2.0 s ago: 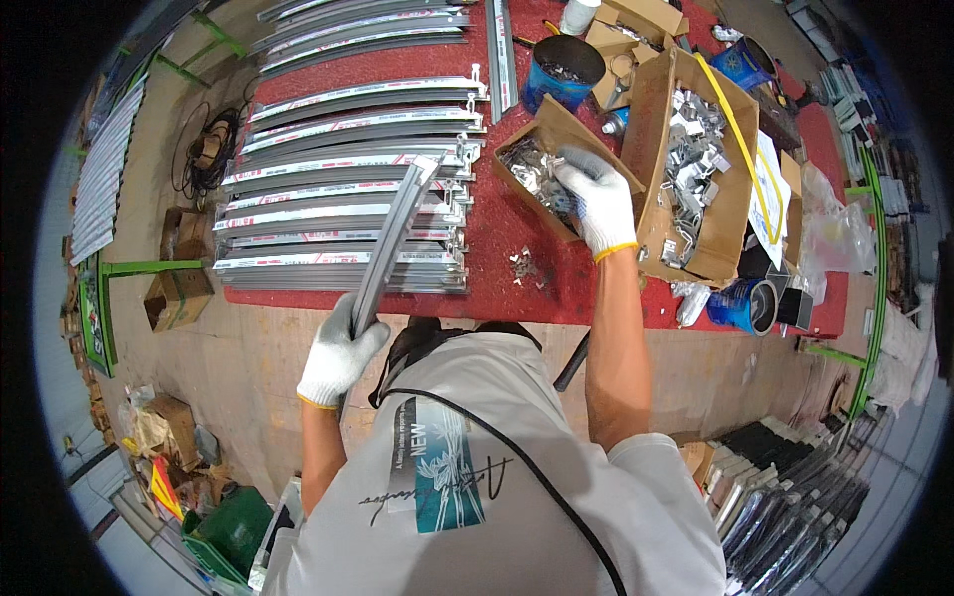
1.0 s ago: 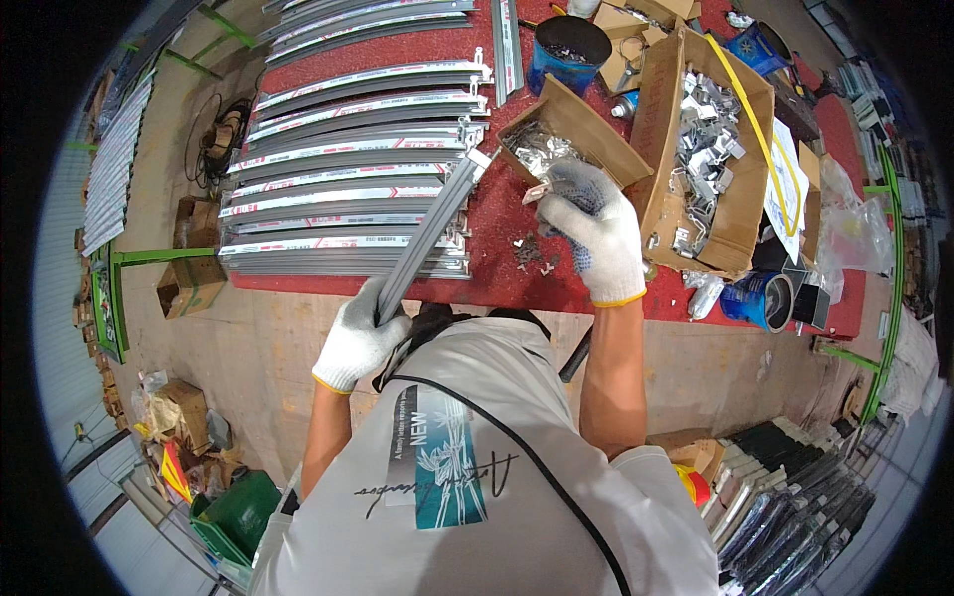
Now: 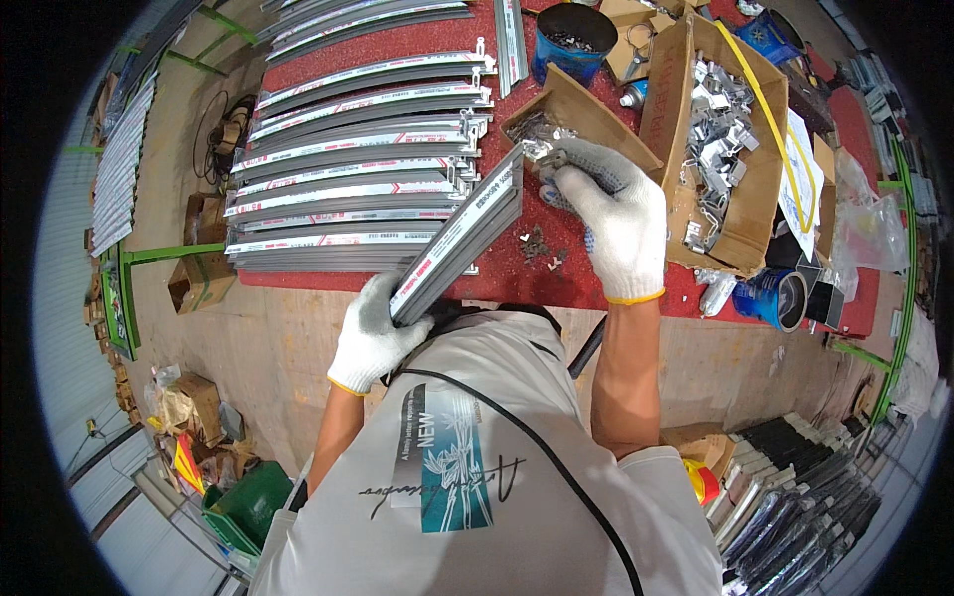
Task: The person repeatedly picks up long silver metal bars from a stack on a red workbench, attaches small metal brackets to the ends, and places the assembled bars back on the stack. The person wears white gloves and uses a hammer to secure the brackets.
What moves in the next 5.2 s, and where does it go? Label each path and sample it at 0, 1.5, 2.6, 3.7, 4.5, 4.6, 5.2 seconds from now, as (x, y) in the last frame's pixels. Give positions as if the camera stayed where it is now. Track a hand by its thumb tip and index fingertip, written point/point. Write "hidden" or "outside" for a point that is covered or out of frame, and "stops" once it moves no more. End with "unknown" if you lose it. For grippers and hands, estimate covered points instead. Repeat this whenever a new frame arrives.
long silver metal bar: (428, 277) (431, 279) (426, 301) (413, 287) (399, 305) (398, 307) (405, 295)
small flat metal corner plate: (537, 150) (540, 204) stops
chunky aluminum corner bracket: hidden hidden (519, 174) (525, 205) (532, 276) (526, 271) (494, 248)
left hand: (426, 323)/(402, 279) (429, 335)/(413, 288) (425, 355)/(418, 329) (398, 327)/(388, 286) (364, 322)/(369, 296) (366, 324)/(372, 299) (378, 332)/(378, 300)
right hand: (568, 167)/(560, 147) (720, 178)/(724, 180) (549, 168)/(546, 146) (531, 225)/(550, 219) (526, 293)/(547, 290) (524, 297)/(544, 294) (575, 268)/(575, 258)

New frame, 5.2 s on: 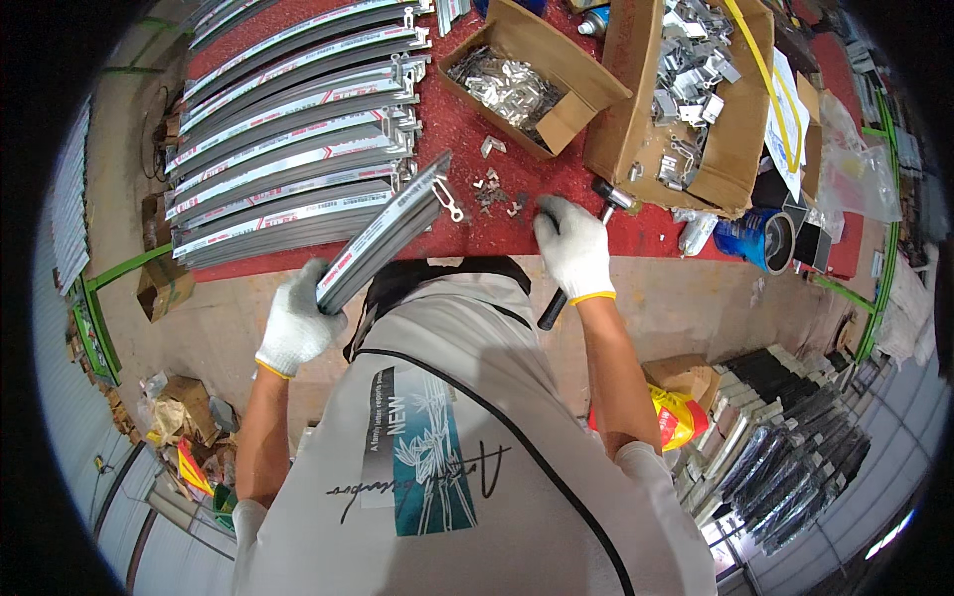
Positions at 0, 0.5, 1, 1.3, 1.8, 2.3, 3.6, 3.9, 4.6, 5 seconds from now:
long silver metal bar: (358, 264) (363, 272) (364, 272) (367, 271) (367, 275) (366, 275) (363, 262) (360, 274) (373, 281) (373, 285)
small flat metal corner plate: (492, 146) (486, 151) (467, 134) (447, 153) (444, 153) (437, 154) hidden hidden hidden hidden
chunky aluminum corner bracket: (447, 198) (439, 188) (456, 193) (459, 193) (462, 196) (466, 194) (465, 173) (449, 180) (459, 192) (463, 202)
left hand: (335, 308)/(330, 274) (357, 312)/(345, 276) (361, 310)/(346, 276) (365, 307)/(348, 275) (366, 309)/(350, 278) (367, 308)/(350, 275) (361, 298)/(339, 263) (365, 306)/(343, 272) (374, 313)/(355, 284) (374, 318)/(355, 288)
right hand: (538, 212)/(538, 200) (492, 144)/(511, 150) (490, 144)/(499, 143) (475, 154)/(482, 152) (474, 153)/(480, 149) (466, 153)/(475, 147) (522, 168)/(513, 152) (535, 215)/(534, 207) (520, 206)/(534, 209) (538, 208)/(542, 199)

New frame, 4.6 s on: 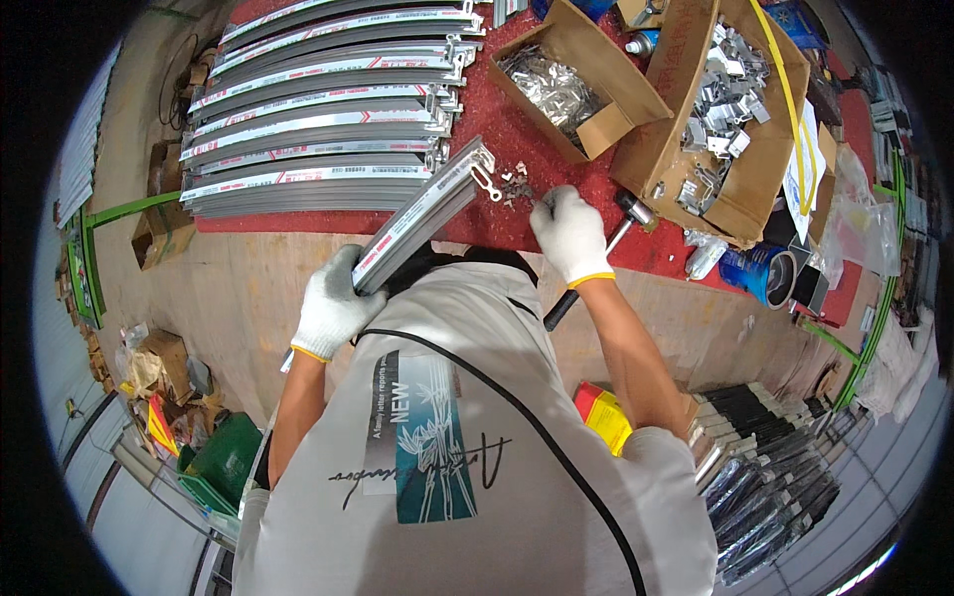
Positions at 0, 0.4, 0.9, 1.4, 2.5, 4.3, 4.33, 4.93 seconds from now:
long silver metal bar: (383, 256) (382, 260) (384, 264) (389, 260) (382, 259) (350, 256) (353, 258) (372, 249)
chunky aluminum corner bracket: (484, 182) (486, 192) (492, 201) (512, 222) (512, 215) hidden hidden (236, 364)
left hand: (380, 289)/(365, 256) (378, 294)/(364, 260) (378, 295)/(363, 268) (373, 292)/(362, 257) (371, 289)/(359, 253) (374, 270)/(359, 254) (375, 268)/(360, 254) (376, 259)/(367, 251)
right hand: (541, 206)/(552, 211) (558, 210)/(563, 203) (556, 188)/(548, 177) (533, 169)/(523, 173) (538, 156)/(506, 175) (464, 255)/(452, 221) (485, 229)/(479, 193) (700, 131)/(707, 136)

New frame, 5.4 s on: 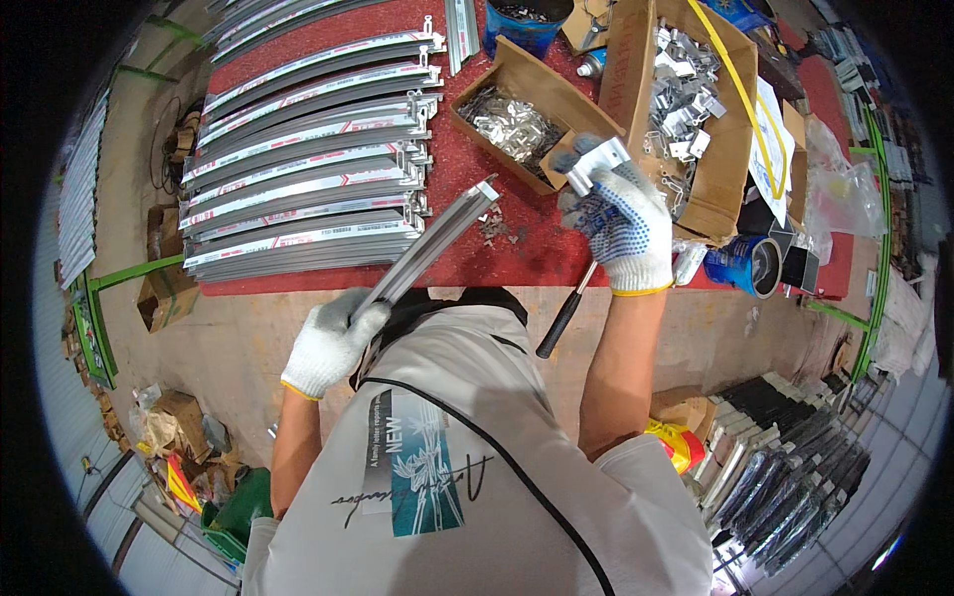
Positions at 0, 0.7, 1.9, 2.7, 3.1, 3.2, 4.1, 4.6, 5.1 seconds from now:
long silver metal bar: (380, 298) (384, 305) (356, 287) (349, 285) (346, 298) (345, 298) (358, 299) (365, 307) (369, 314)
chunky aluminum corner bracket: (274, 431) (276, 434) (210, 379) hidden hidden hidden hidden hidden hidden
chunky aluminum corner bracket: (596, 164) (528, 164) (507, 243) (477, 208) (440, 195) (435, 189) (422, 179) (430, 193) (436, 198)
small flat metal corner plate: hidden hidden hidden hidden hidden hidden (521, 188) (515, 184) (474, 199)
left hand: (384, 309)/(375, 300) (394, 311)/(384, 301) (375, 310)/(348, 269) (363, 309)/(343, 287) (356, 317)/(337, 308) (354, 315)/(338, 311) (349, 319)/(352, 336) (357, 332)/(361, 342) (360, 337)/(363, 349)
right hand: (604, 169)/(580, 141) (518, 170)/(530, 151) (507, 258)/(529, 259) (519, 170)/(517, 161) (496, 127)/(508, 119) (499, 120)/(510, 114) (538, 177)/(521, 176) (527, 194)/(515, 179) (490, 189)/(481, 178)

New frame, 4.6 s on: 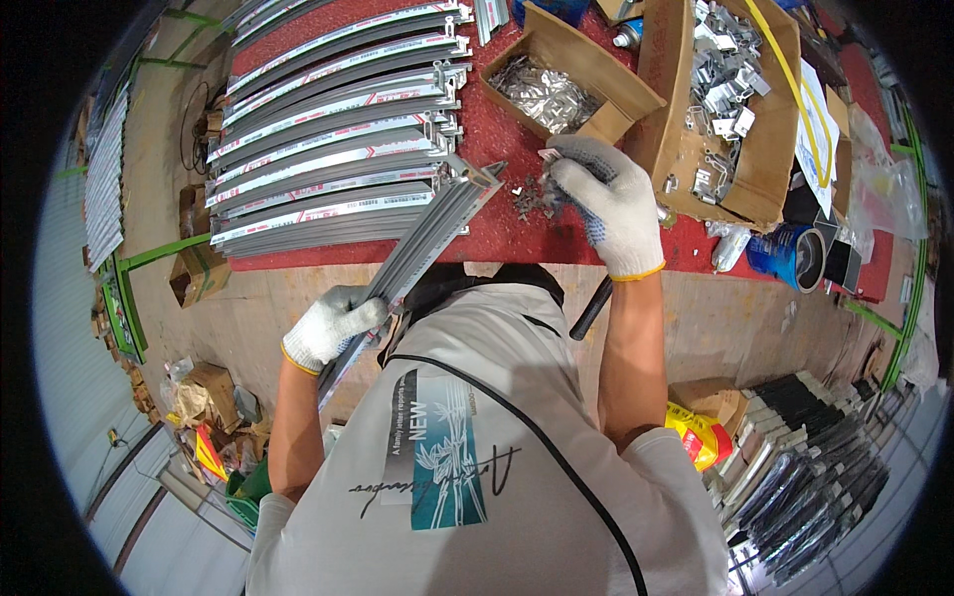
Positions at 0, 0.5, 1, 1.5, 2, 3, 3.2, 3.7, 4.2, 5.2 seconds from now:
long silver metal bar: (392, 282) (396, 288) (398, 285) (398, 287) (390, 274) (402, 290) stops
chunky aluminum corner bracket: (461, 165) (467, 170) (472, 170) (474, 175) (454, 158) (462, 173) (466, 179) (476, 187) (488, 201) (492, 199)
small flat metal corner plate: (549, 155) (504, 170) (501, 163) hidden hidden hidden hidden hidden hidden hidden
left hand: (382, 306)/(388, 316) (384, 311)/(390, 324) (394, 309)/(397, 313) (392, 308)/(389, 321) (377, 300)/(386, 306) (389, 310)/(392, 327) (388, 316)/(389, 331) (390, 322)/(391, 330) (393, 322)/(388, 332) (384, 316)/(383, 325)
right hand: (562, 166)/(549, 150) (522, 160)/(512, 149) (519, 157)/(512, 147) (530, 183)/(503, 154) (574, 218)/(570, 207) (547, 204)/(540, 195) (549, 191)/(537, 184) (532, 189)/(521, 183) (538, 201)/(529, 196) (536, 193)/(502, 199)

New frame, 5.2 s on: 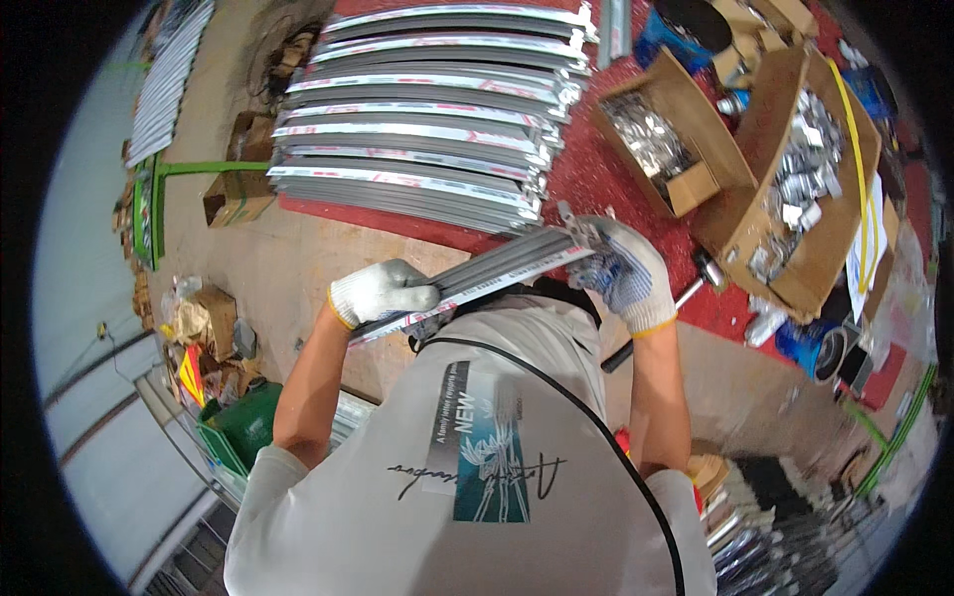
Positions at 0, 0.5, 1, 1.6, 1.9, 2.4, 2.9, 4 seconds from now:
long silver metal bar: (462, 283) (441, 250) (429, 91) (454, 29) (454, 26) (455, 18) stops
chunky aluminum corner bracket: (568, 218) (619, 167) (628, 93) (588, 22) (587, 17) stops
left hand: (435, 300)/(426, 307) (450, 276)/(452, 243) (428, 95)/(443, 70) (445, 46)/(459, 32) (445, 48)/(459, 31) outside outside outside
right hand: (617, 227)/(582, 222) (626, 184)/(605, 191) (659, 164)/(631, 159) (646, 248)/(629, 237) (637, 237)/(623, 227) (637, 256)/(625, 250) (609, 310)/(601, 303) (599, 304)/(595, 298)

